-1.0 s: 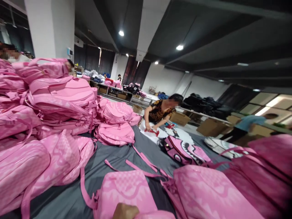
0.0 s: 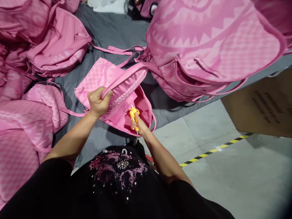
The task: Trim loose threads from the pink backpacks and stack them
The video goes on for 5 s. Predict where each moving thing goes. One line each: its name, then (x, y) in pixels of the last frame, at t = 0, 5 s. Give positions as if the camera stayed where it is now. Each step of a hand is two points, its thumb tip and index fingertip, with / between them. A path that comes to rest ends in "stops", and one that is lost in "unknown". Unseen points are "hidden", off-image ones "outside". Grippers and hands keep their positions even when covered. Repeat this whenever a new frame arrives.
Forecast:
pink patterned backpack: (115, 97) outside
pink patterned backpack: (16, 167) (99, 129)
left hand: (114, 92)/(108, 98) (57, 82)/(61, 86)

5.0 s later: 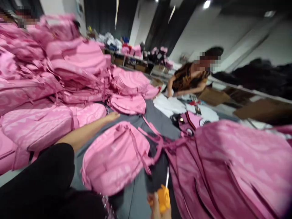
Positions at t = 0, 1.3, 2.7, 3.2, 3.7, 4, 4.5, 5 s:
yellow corded tool with metal tip: hidden hidden (148, 179) (169, 196) outside outside (127, 214) outside
pink patterned backpack: (115, 157) (122, 159) (121, 156) (126, 162) (129, 159) (130, 157) (132, 157) (133, 155)
left hand: (124, 115)/(122, 116) (98, 153)/(103, 157) (124, 198)/(125, 176) (125, 176)/(124, 175) unknown

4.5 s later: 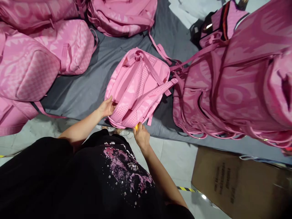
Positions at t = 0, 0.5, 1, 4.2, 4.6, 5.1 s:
yellow corded tool with metal tip: (136, 128) (142, 130) (145, 132) (155, 139) (162, 140) (151, 133)
pink patterned backpack: (138, 89) (139, 86) (138, 87) (152, 107) (147, 103) (153, 106)
left hand: (112, 96)/(122, 101) (110, 93)/(122, 98) (110, 90)/(123, 95) (154, 102)/(150, 104) (150, 91)/(141, 98) (160, 98)/(148, 102)
right hand: (134, 128)/(139, 125) (140, 133)/(142, 133) (143, 136)/(142, 137) (156, 133)/(158, 134) (157, 138)/(160, 142) (158, 131)/(150, 133)

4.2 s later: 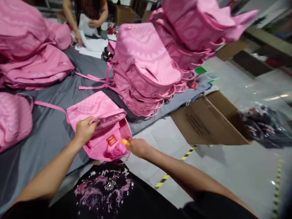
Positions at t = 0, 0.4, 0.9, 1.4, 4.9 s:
yellow corded tool with metal tip: (125, 142) (132, 139) (122, 140) (114, 141) hidden
pink patterned backpack: (99, 125) (102, 124) (105, 125) (106, 124) (172, 47)
left hand: (98, 121)/(98, 123) (90, 116)/(87, 125) (99, 116)/(94, 124) (104, 118)/(100, 124) (105, 76)/(103, 75)
right hand: (122, 138)/(126, 137) (128, 140)/(132, 141) (125, 134)/(121, 141) (116, 134)/(115, 141) unknown

